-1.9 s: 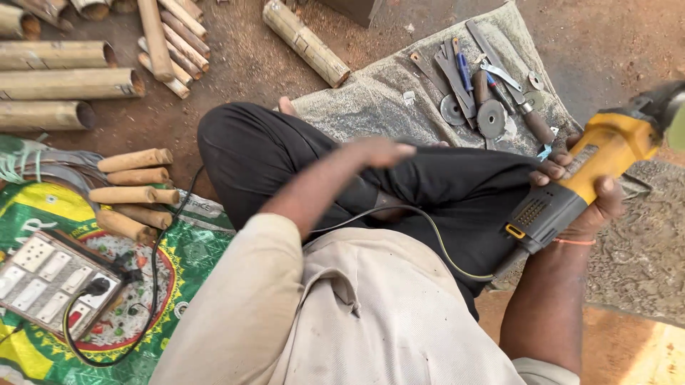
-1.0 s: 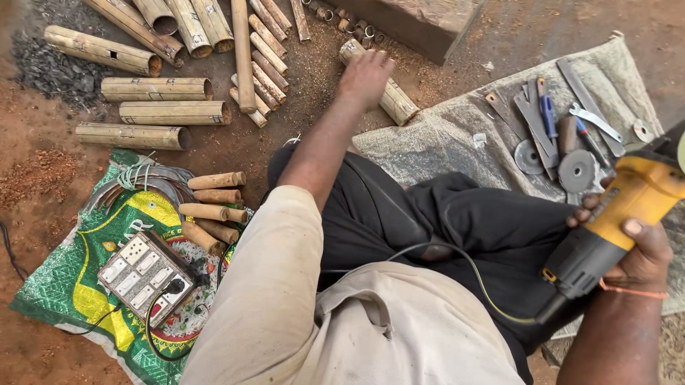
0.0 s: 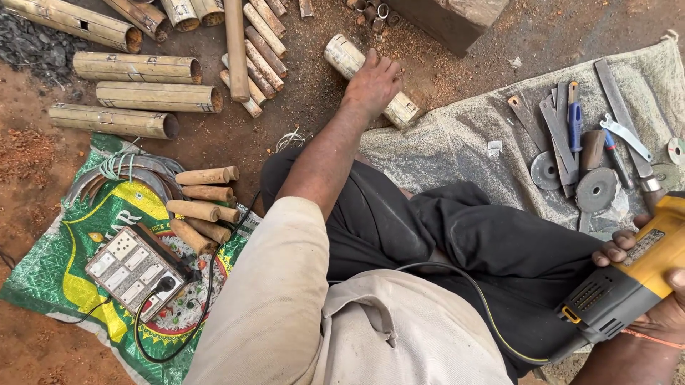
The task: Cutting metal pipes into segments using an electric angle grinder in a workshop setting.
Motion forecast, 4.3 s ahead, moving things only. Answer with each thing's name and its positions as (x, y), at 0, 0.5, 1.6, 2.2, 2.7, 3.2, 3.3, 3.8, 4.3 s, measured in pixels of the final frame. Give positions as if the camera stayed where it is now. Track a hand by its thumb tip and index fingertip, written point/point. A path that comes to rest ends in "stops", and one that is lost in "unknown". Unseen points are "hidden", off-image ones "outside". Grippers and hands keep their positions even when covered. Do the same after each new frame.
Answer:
yellow and black angle grinder: (649, 263) (646, 263) (641, 264) (638, 264) (637, 257) (624, 250) (622, 249) (611, 251) (605, 238)
pale pipe with black markings: (372, 82) (381, 70) (380, 81) (382, 79) (390, 65) (388, 62) stops
left hand: (370, 108)/(389, 90) (376, 94)/(412, 71) (358, 106)/(369, 87) (369, 108)/(385, 77) (378, 100)/(416, 66) (396, 111)/(410, 63) (395, 112)/(415, 66) (385, 106)/(414, 71) (378, 116)/(402, 68)
right hand: (666, 280)/(639, 240) (663, 279)/(635, 237) (659, 283)/(635, 241) (653, 281)/(634, 240) (653, 275)/(632, 233) (631, 265)/(624, 221) (623, 265)/(619, 218) (612, 264)/(604, 221) (598, 252)/(596, 215)

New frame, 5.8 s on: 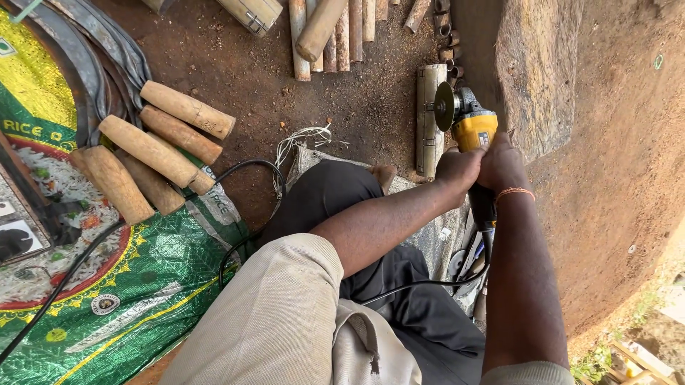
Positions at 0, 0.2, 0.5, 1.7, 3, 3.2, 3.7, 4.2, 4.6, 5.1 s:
yellow and black angle grinder: (478, 148) (478, 149) (475, 148) (476, 153) (487, 157) stops
left hand: (482, 150)/(474, 158) (480, 151)/(475, 160) (477, 151)/(472, 159) (472, 154)/(472, 170) (493, 165)/(485, 168) (491, 162)/(481, 166) (489, 161)/(484, 171) (486, 165)/(483, 175) stops
right hand: (477, 163)/(497, 146) (476, 165)/(496, 147) (476, 166)/(494, 148) (471, 163)/(489, 159) (479, 182)/(501, 161) (480, 182)/(501, 163) (475, 185)/(501, 163) (478, 185)/(502, 164) (472, 188)/(501, 165) (481, 185)/(505, 164)

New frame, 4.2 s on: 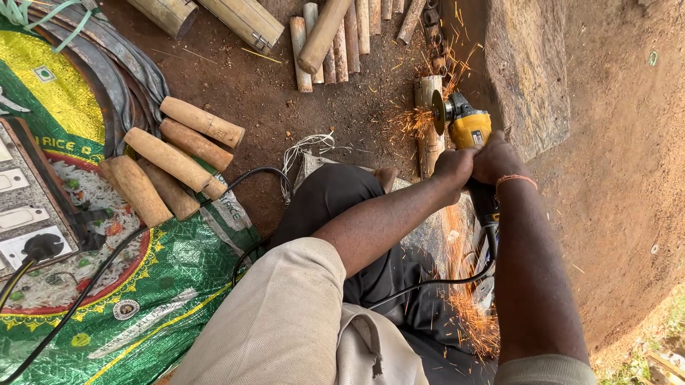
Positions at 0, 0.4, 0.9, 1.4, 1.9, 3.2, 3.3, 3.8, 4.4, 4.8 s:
yellow and black angle grinder: (474, 147) (473, 146) (476, 145) (476, 146) (487, 171) (479, 169) (479, 169) (477, 170) stops
left hand: (478, 148)/(476, 159) (478, 150)/(474, 159) (481, 150)/(476, 159) (479, 151)/(476, 158) (499, 180)/(490, 182) (483, 173)/(482, 183) (483, 173)/(483, 183) (483, 173)/(482, 185) (482, 174)/(481, 188) (485, 178)/(484, 190)
right hand: (472, 168)/(494, 147) (467, 172)/(494, 148) (475, 168)/(497, 147) (474, 167)/(495, 148) (477, 196)/(494, 172) (470, 197)/(498, 168) (469, 200)/(500, 168) (469, 200)/(495, 169) (467, 199)/(494, 174) (469, 200)/(498, 174)

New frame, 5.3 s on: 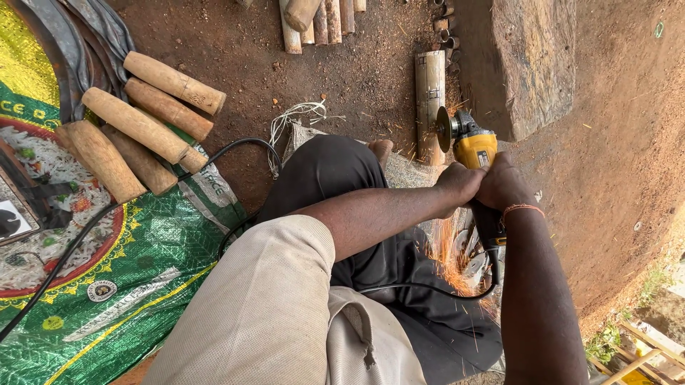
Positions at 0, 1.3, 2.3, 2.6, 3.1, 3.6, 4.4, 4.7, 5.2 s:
yellow and black angle grinder: (479, 165) (476, 170) (473, 169) (469, 170) (518, 237) (520, 276) (523, 326) (521, 321) (519, 316)
pale pipe with black markings: (430, 108) (430, 108) (430, 108) (430, 108) (430, 108) (430, 108) (429, 125) (423, 110) (413, 97)
left hand: (486, 170)/(483, 182) (481, 175)/(477, 188) (480, 174)/(473, 185) (474, 175)/(469, 185) (493, 245)/(490, 217) (421, 290)/(411, 267) (450, 139)/(476, 141) (445, 129)/(458, 131) (439, 124)/(464, 130)
right hand: (465, 195)/(497, 165) (464, 193)/(491, 170) (467, 195)/(487, 174) (456, 191)/(488, 171) (508, 246)/(502, 228) unknown

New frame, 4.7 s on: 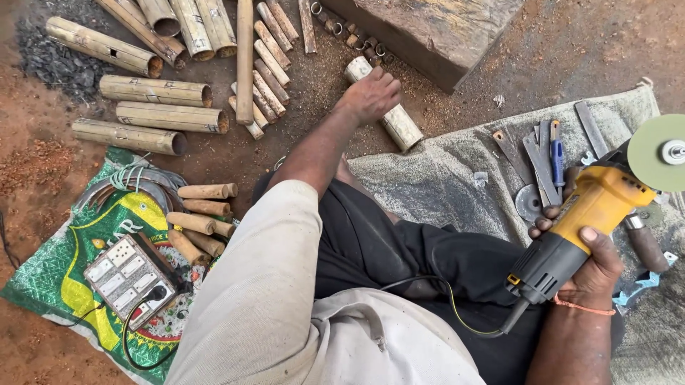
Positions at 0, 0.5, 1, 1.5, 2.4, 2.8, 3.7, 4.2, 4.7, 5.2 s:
yellow and black angle grinder: (581, 221) (570, 217) (557, 217) (577, 245) (568, 244) (468, 180) (422, 127) (420, 128) (417, 127) (417, 123)
left hand: (368, 108)/(387, 98) (364, 108)/(394, 92) (373, 124)/(403, 96) (467, 249)/(463, 234) (336, 223)/(325, 210) (450, 201)/(466, 193) (417, 127)/(442, 140) (412, 127)/(438, 139) stops
right hand: (583, 237)/(567, 198) (569, 229)/(556, 198) (555, 228)/(548, 200) (579, 260)/(564, 217) (562, 257)/(545, 238) (454, 187)/(464, 160) (418, 155)/(432, 118) (417, 154)/(434, 118) (413, 153)/(432, 118) (408, 153)/(429, 115)

